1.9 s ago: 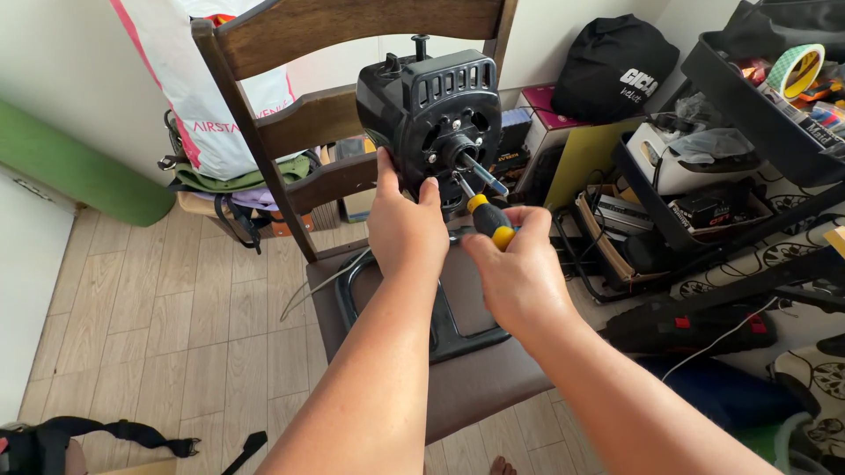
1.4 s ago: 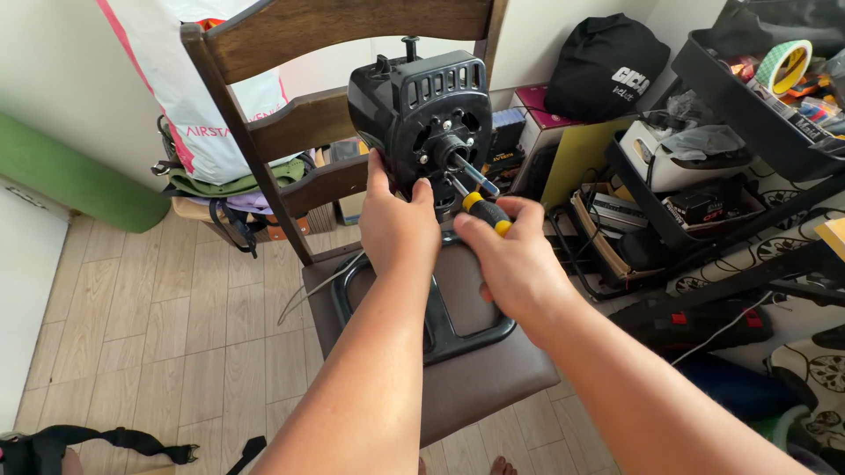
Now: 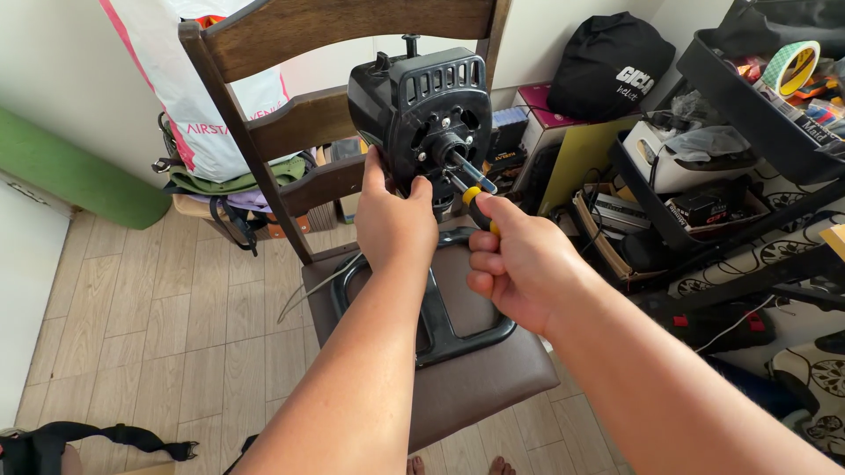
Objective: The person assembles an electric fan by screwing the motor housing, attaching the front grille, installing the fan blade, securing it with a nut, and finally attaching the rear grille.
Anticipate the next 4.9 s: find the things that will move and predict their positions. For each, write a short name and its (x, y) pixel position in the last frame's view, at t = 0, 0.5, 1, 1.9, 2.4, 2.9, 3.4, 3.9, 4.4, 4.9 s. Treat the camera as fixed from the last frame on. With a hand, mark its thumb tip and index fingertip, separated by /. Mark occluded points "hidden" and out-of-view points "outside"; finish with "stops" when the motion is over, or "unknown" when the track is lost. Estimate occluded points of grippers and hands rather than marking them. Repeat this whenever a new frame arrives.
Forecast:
yellow and black screwdriver: (477, 202) (464, 205) (464, 208) (560, 278) outside outside outside outside stops
left hand: (420, 180)/(370, 147) (418, 179)/(370, 145) (416, 177)/(367, 141) (457, 275)/(432, 265) outside outside outside outside outside outside
right hand: (485, 197)/(478, 212) (465, 205)/(455, 234) (470, 201)/(458, 223) (569, 268)/(532, 286) outside outside outside outside outside outside

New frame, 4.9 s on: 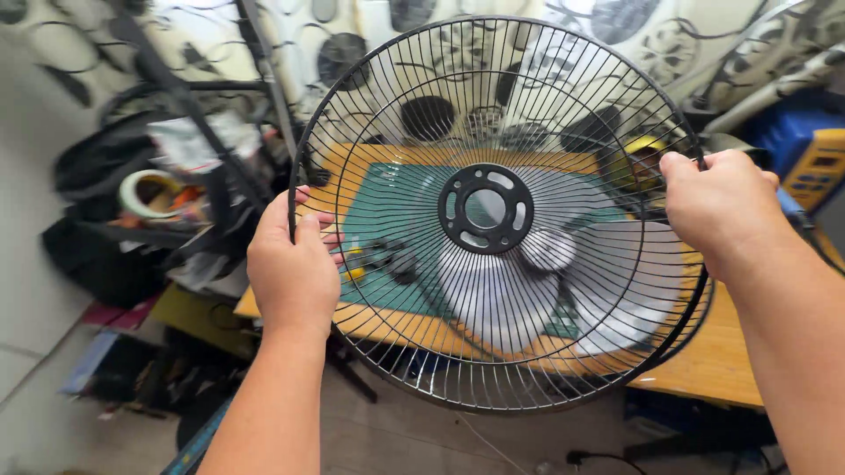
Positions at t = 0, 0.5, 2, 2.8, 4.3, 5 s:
black wire grille with hub opening: (485, 211) (210, 375) outside outside outside outside
left hand: (310, 210)/(313, 190) outside unknown
right hand: (666, 158)/(676, 182) (432, 257)/(431, 268) outside outside outside outside

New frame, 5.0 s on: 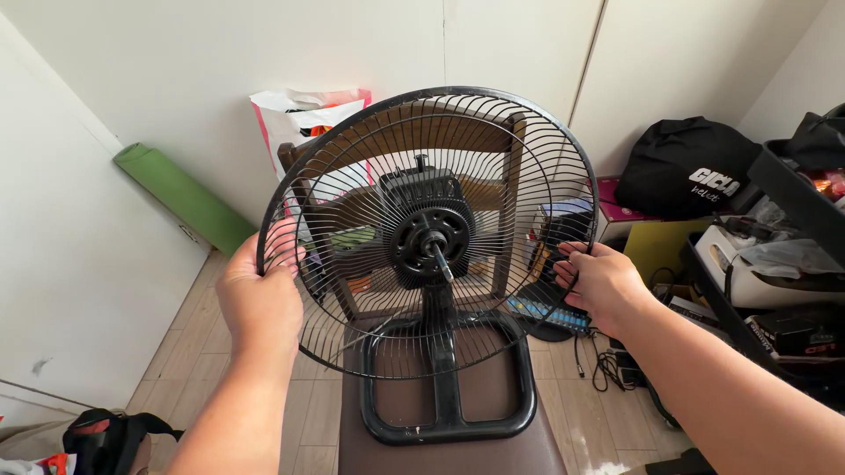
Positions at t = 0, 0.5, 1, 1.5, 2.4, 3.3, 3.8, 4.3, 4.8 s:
black wire grille with hub opening: (432, 237) (432, 236) (432, 237) (433, 240) (431, 239) (430, 240) (435, 246) (435, 218) (432, 226)
left hand: (283, 262)/(291, 224) (282, 258)/(291, 222) (283, 260)/(291, 225) (285, 252)/(295, 216) (281, 259)/(292, 225) (291, 253)/(262, 214) (338, 262)/(319, 230) (425, 223)/(447, 254) (443, 239)/(463, 273)
right hand: (575, 255)/(560, 250) (577, 252)/(560, 247) (577, 252)/(563, 248) (577, 260)/(561, 256) (577, 262)/(566, 259) (569, 262)/(577, 256) (574, 246)/(607, 216) (451, 222)/(453, 248) (444, 220)/(440, 252)

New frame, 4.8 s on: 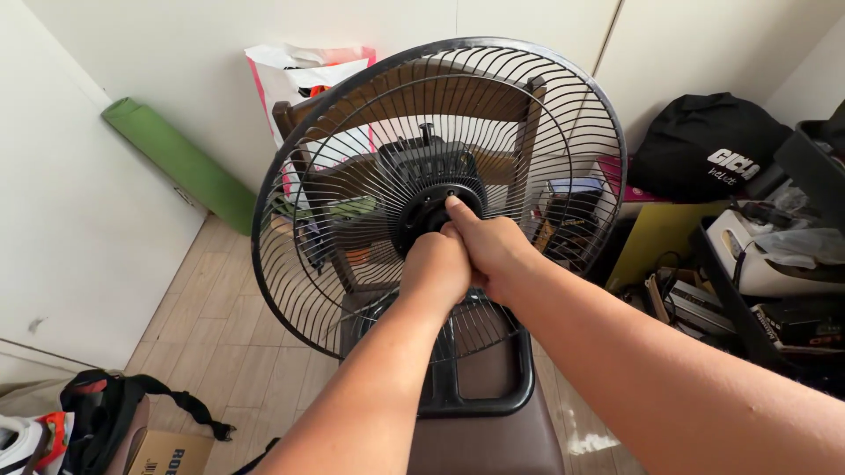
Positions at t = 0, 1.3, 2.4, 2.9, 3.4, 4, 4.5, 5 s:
black wire grille with hub opening: (440, 205) (456, 201) stops
black plastic ring nut: hidden hidden hidden outside outside outside (645, 261) (528, 274)
left hand: (451, 219)/(470, 256) (430, 237)/(461, 262) outside outside outside outside (604, 238)/(617, 213) (444, 265)/(451, 256)
right hand: (454, 199)/(447, 233) (481, 226)/(460, 238) outside outside outside outside (698, 267)/(649, 265) (526, 272)/(544, 250)

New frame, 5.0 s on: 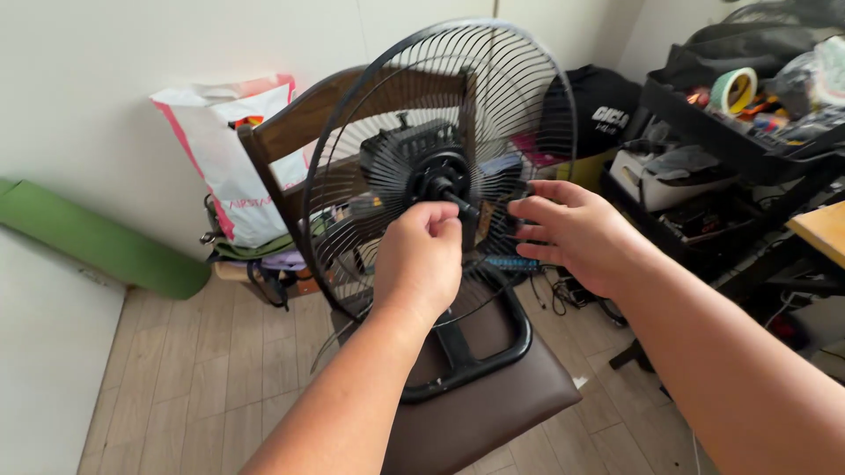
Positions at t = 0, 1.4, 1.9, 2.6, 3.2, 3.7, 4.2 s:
black plastic ring nut: (520, 206) (443, 189) stops
left hand: (458, 212)/(456, 209) (314, 209)/(316, 180) stops
right hand: (521, 201)/(523, 186) (436, 216)/(458, 171) (447, 175)/(466, 201) (433, 188)/(467, 193) (477, 155)/(471, 177) (486, 173)/(464, 228) (458, 166)/(468, 181)

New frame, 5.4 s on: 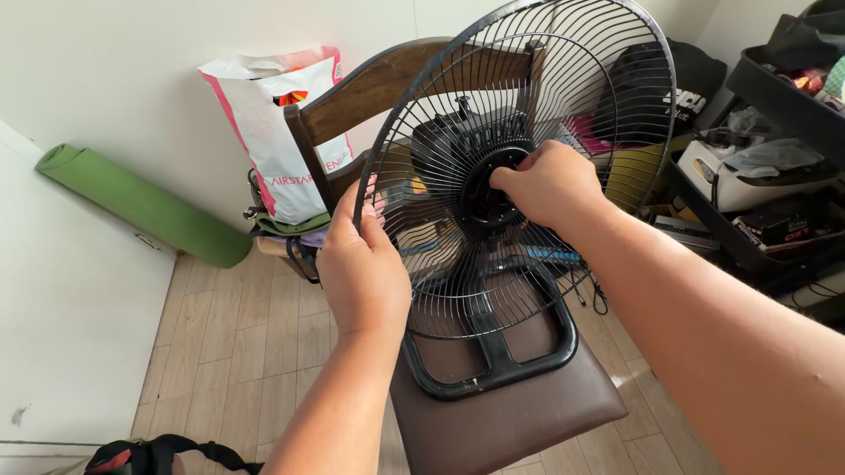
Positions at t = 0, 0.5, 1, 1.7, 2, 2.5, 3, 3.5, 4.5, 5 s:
black wire grille with hub opening: (503, 179) (505, 178) (504, 177) (503, 171) (497, 172) (370, 163) stops
left hand: (366, 211)/(368, 177) (368, 212)/(370, 177) (368, 206)/(370, 173) (367, 204)/(369, 176) (399, 193)/(358, 146) outside outside outside outside (722, 55)/(748, 37)
right hand: (495, 176)/(522, 192) (521, 166)/(524, 196) (480, 197)/(538, 190) (483, 187)/(538, 208) (523, 161)/(530, 189) outside outside outside outside (785, 271)/(844, 227)

